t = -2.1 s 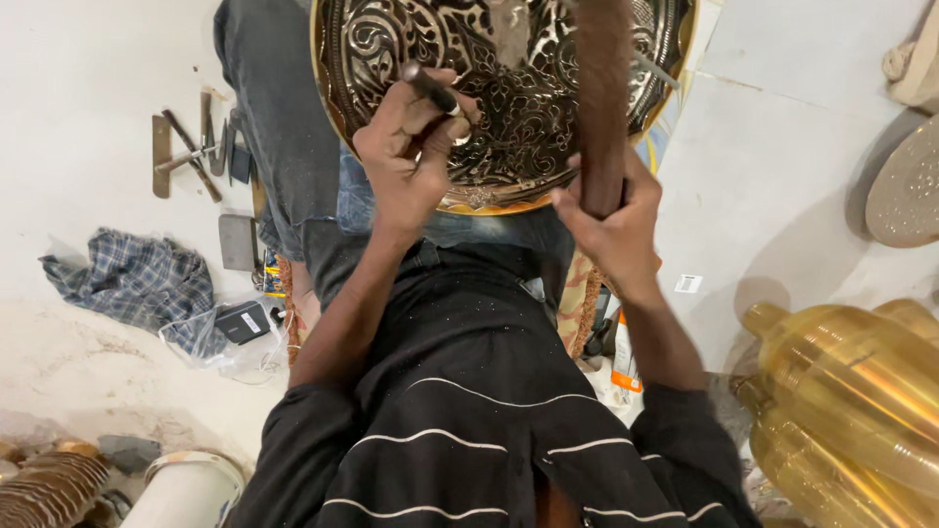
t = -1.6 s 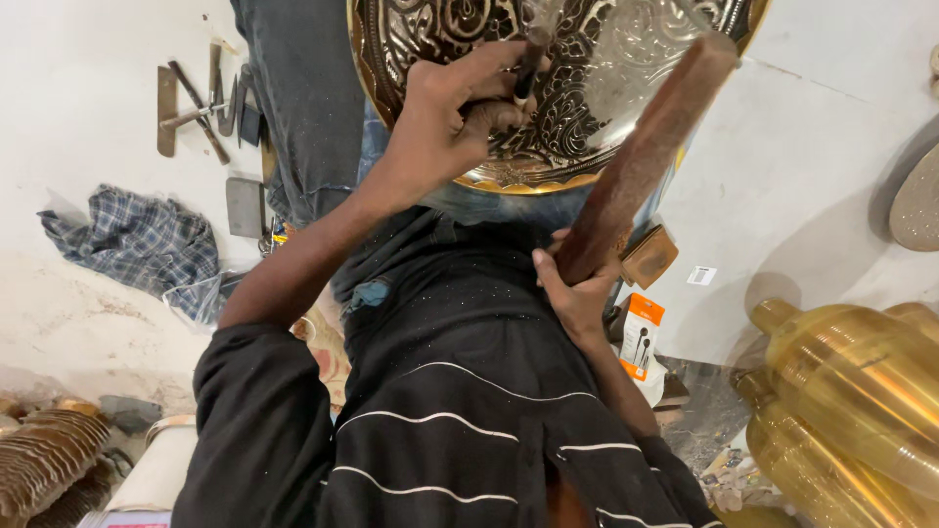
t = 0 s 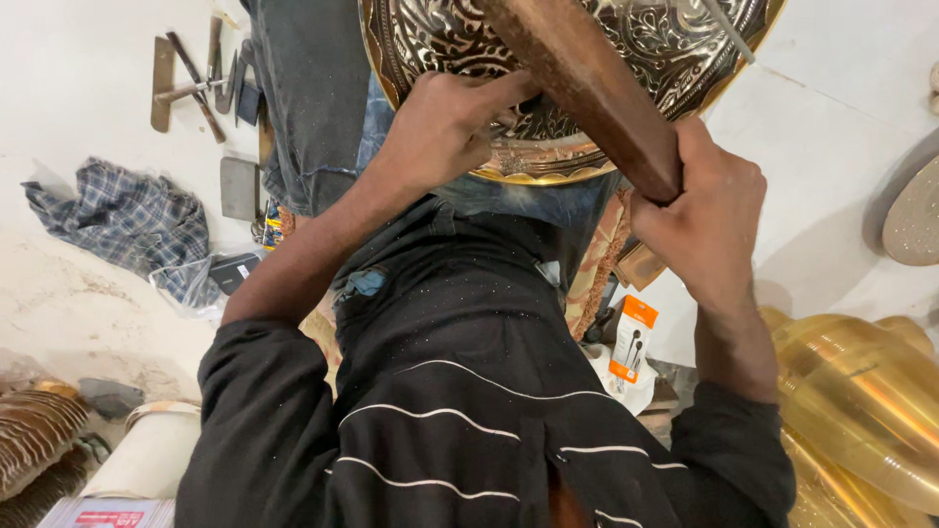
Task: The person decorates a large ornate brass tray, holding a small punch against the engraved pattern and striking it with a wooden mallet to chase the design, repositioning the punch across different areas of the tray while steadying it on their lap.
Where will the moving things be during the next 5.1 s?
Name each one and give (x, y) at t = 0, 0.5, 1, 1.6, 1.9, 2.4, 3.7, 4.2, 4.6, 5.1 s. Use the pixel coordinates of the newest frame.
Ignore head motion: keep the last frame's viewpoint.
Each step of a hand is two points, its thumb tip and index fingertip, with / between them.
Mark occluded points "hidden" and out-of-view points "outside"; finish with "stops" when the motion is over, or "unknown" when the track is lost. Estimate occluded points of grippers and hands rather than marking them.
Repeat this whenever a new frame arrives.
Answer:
wooden mallet stick: (587, 81) (605, 76) (606, 71) (637, 96) (633, 95) (650, 76) (657, 59) (662, 65) (680, 62) (631, 71)
small black metal punch: (530, 103) (536, 100) (541, 101) (532, 55) (542, 99) (540, 98) (544, 95) (545, 95) (548, 97) (552, 99)
left hand: (483, 125)/(545, 68) (481, 130)/(540, 77) (482, 124)/(545, 78) (492, 78)/(530, 36) (489, 124)/(545, 78) (489, 119)/(545, 72) (491, 121)/(553, 66) (490, 120)/(554, 67) (489, 115)/(557, 71) (491, 112)/(563, 66)
right hand: (634, 186)/(656, 154) (641, 174)/(659, 147) (634, 173)/(656, 141) (574, 202)/(597, 182) (571, 197)/(601, 181) (642, 171)/(669, 151) (636, 147)/(670, 129) (625, 173)/(651, 135) (631, 169)/(657, 153) (627, 177)/(646, 168)

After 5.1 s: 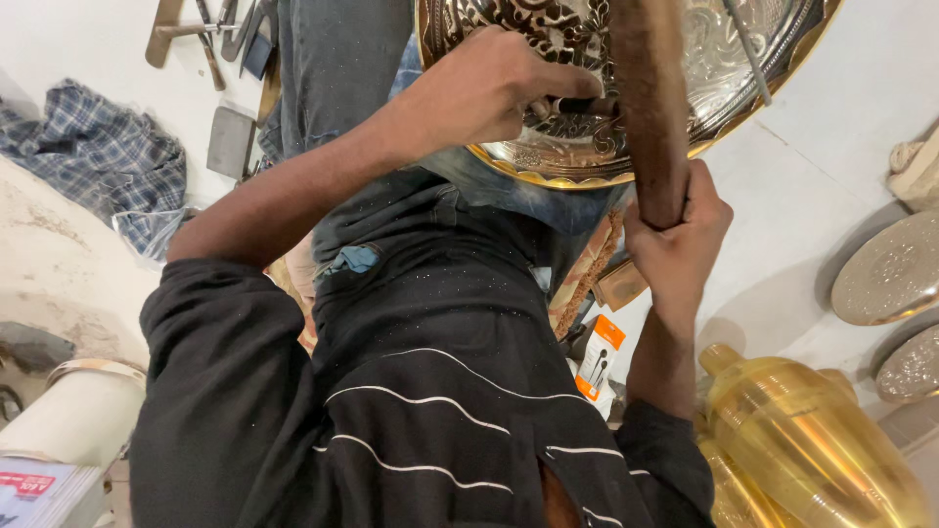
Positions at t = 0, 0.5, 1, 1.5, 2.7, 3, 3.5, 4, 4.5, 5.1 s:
wooden mallet stick: (650, 95) (768, 110) (641, 103) (755, 110) (676, 94) (809, 137) (775, 87) (686, 94) (650, 90) (665, 94)
right hand: (630, 196)/(650, 189) (629, 198)/(663, 187) (614, 205)/(638, 200) (621, 209)/(650, 201) (619, 199)/(646, 186) (645, 190)/(672, 188) (640, 172)/(674, 164) (629, 184)/(654, 169) (621, 192)/(643, 178) (595, 207)/(620, 191)

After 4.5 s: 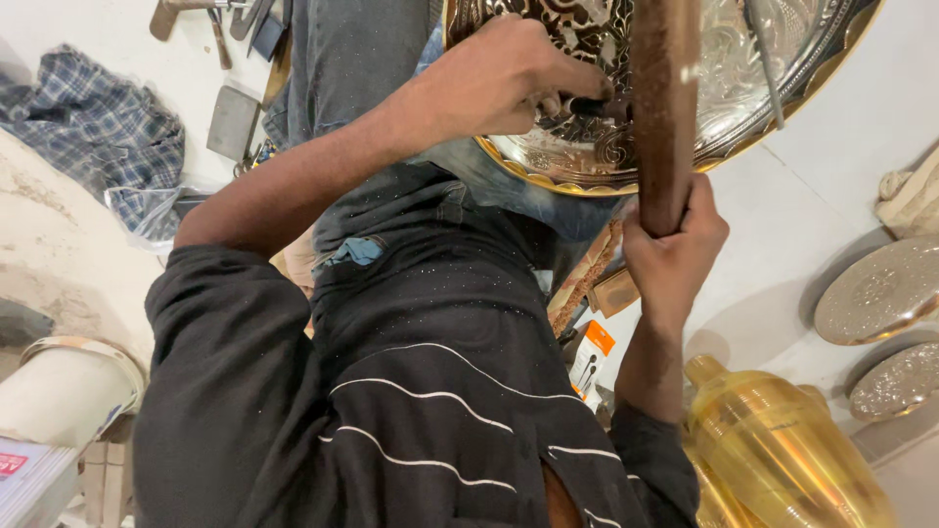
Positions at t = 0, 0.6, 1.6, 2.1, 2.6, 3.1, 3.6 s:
wooden mallet stick: (665, 103) (679, 107) (649, 92) (677, 96) (722, 156) (672, 170) (691, 141)
small black metal punch: (590, 107) (593, 105) (590, 107) (592, 107) (579, 13) (582, 91) (575, 103)
left hand: (528, 102)/(601, 84) (530, 99)/(605, 86) (527, 99)/(620, 79) (532, 107)/(612, 86) (568, 48)/outside (540, 100)/(589, 64) (532, 99)/(586, 77)
right hand: (629, 201)/(652, 189) (601, 215)/(628, 200) (643, 197)/(664, 177) (637, 188)/(669, 182) (576, 233)/(604, 227) (570, 228)/(599, 220) (648, 184)/(691, 178)

